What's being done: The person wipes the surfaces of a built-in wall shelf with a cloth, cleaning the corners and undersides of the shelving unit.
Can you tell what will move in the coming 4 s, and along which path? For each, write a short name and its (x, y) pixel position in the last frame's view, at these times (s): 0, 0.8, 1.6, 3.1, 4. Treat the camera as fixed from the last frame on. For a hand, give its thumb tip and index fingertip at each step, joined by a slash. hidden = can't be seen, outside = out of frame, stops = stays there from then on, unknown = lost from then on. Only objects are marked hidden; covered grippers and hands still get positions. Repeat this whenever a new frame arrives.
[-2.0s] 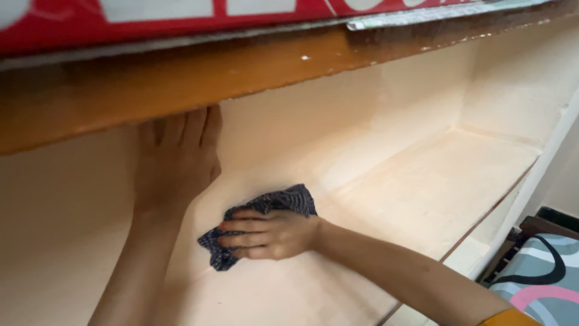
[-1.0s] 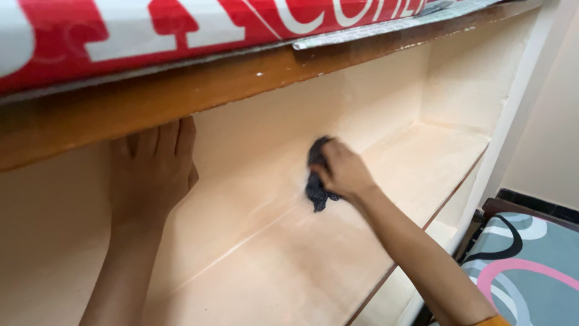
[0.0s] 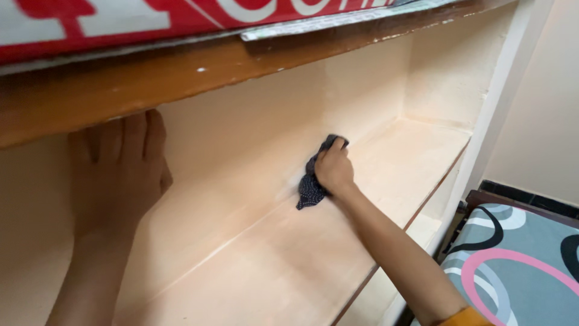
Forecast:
dark patterned cloth: (316, 174) (248, 236) (289, 116) (351, 76) (354, 78)
left hand: (146, 142)/(145, 108) (149, 139)/(149, 108) (140, 155)/(139, 120) (302, 128)/(308, 97) (288, 117)/(288, 102)
right hand: (322, 149)/(337, 143) (249, 239)/(244, 227) (302, 105)/(313, 92) (358, 57)/(370, 40) (353, 63)/(363, 43)

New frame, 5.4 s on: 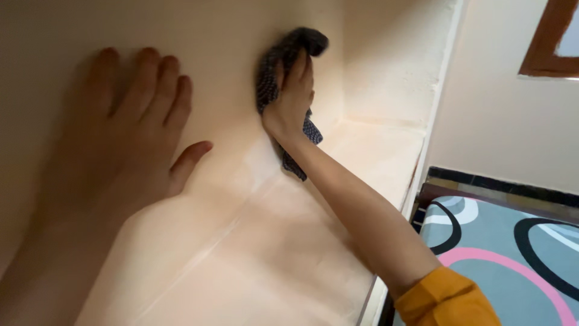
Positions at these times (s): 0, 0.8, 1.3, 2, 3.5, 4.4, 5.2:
dark patterned cloth: (279, 91) (241, 144) (276, 149) (237, 147) (304, 48) (324, 67) (306, 51)
left hand: (203, 145)/(172, 76) (206, 143)/(175, 82) (193, 147)/(166, 92) (179, 136)/(164, 87) (300, 95)/(294, 58) (300, 101)/(289, 73) (310, 92)/(305, 56)
right hand: (278, 72)/(303, 47) (220, 136)/(257, 106) (269, 137)/(277, 114) (218, 136)/(266, 122) (300, 30)/(318, 7) (320, 75)/(325, 53) (276, 79)/(283, 47)

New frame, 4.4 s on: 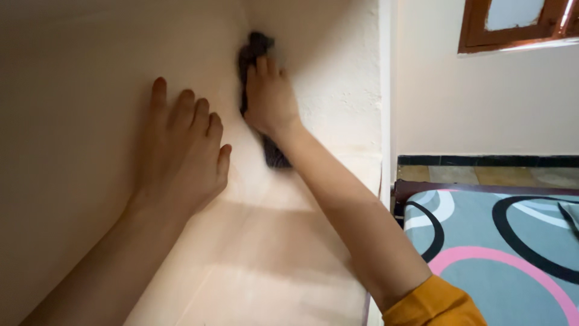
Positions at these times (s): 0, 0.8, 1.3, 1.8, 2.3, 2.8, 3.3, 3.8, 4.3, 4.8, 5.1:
dark patterned cloth: (258, 91) (219, 86) (261, 144) (225, 139) (262, 167) (168, 319) (205, 273) (339, 17) (254, 52) (300, 29) (274, 91)
left hand: (227, 146)/(206, 115) (229, 141)/(211, 99) (219, 168)/(196, 150) (226, 179)/(210, 160) (216, 198)/(205, 182) (229, 169)/(209, 185) (220, 176)/(209, 175) (242, 186)/(217, 167) (244, 173)/(230, 156) (247, 181)/(234, 158) (246, 193)/(222, 161)
right hand: (255, 101)/(256, 75) (187, 129)/(190, 87) (253, 135)/(254, 110) (185, 190)/(185, 136) (253, 156)/(270, 151) outside (241, 269)/(211, 276) (313, 53)/(330, 22) (259, 71)/(247, 39) (282, 62)/(290, 32) (281, 128)/(269, 100)

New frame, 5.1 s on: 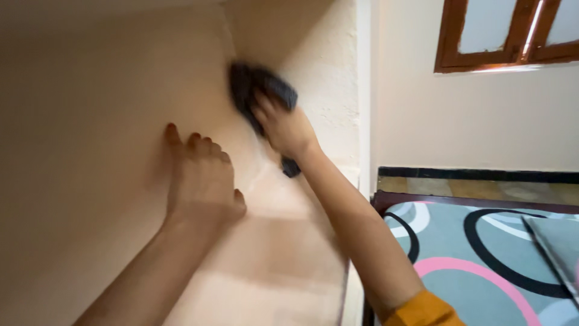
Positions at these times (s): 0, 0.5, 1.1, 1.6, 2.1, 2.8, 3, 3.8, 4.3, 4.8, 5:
dark patterned cloth: (261, 98) (322, 40) (299, 141) (336, 82) (301, 103) (288, 143) (287, 141) (360, 148) (328, 107) (325, 143) (297, 145)
left hand: (231, 192)/(209, 162) (230, 193)/(202, 169) (229, 194)/(199, 177) (224, 196)/(190, 182) (225, 201)/(202, 181) (217, 191)/(197, 181) (217, 191)/(194, 181) (213, 184)/(204, 165) (219, 192)/(205, 165) (222, 189)/(209, 163) (227, 191)/(208, 175)
right hand: (267, 133)/(256, 106) (311, 67)/(309, 37) (312, 157)/(297, 147) (333, 109)/(331, 92) (304, 134)/(291, 108) (271, 164)/(277, 159) (264, 157)/(273, 135) (331, 149)/(344, 137) (314, 121)/(313, 79) (314, 155)/(305, 143) (279, 157)/(279, 148)

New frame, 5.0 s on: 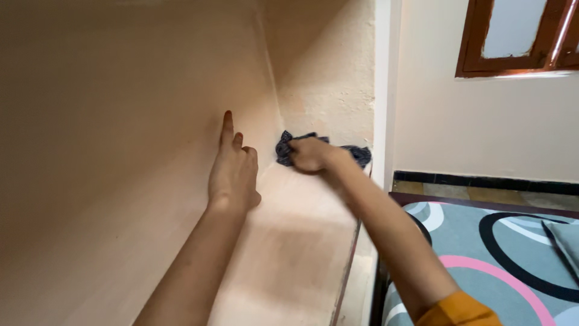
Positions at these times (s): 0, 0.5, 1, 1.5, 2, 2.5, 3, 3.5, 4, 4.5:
dark patterned cloth: (312, 147) (292, 161) (248, 184) (343, 158) (367, 157) (265, 248) outside outside (341, 207) (360, 165)
left hand: (247, 182)/(230, 167) (251, 151)/(240, 165) (221, 148)/(234, 148) (230, 151)/(235, 153) (172, 207)/(180, 202) outside/(81, 320) outside outside outside outside
right hand: (295, 156)/(295, 149) (272, 185)/(269, 173) (260, 189)/(239, 183) (317, 150)/(315, 143) (356, 161)/(358, 155) (236, 270)/(232, 258) outside outside (355, 202)/(350, 191) (368, 162)/(373, 157)

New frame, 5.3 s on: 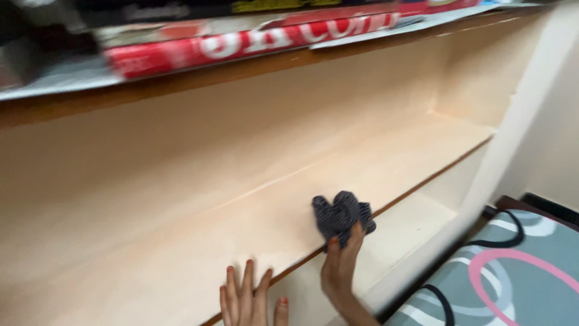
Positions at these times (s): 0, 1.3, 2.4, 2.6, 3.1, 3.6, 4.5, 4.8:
dark patterned cloth: (342, 217) outside (259, 218) (180, 241) outside outside outside outside
left hand: (284, 297)/(267, 272) outside outside outside outside outside outside outside
right hand: (336, 236)/(353, 216) outside (244, 211)/(256, 187) (174, 249)/(175, 220) outside outside outside unknown

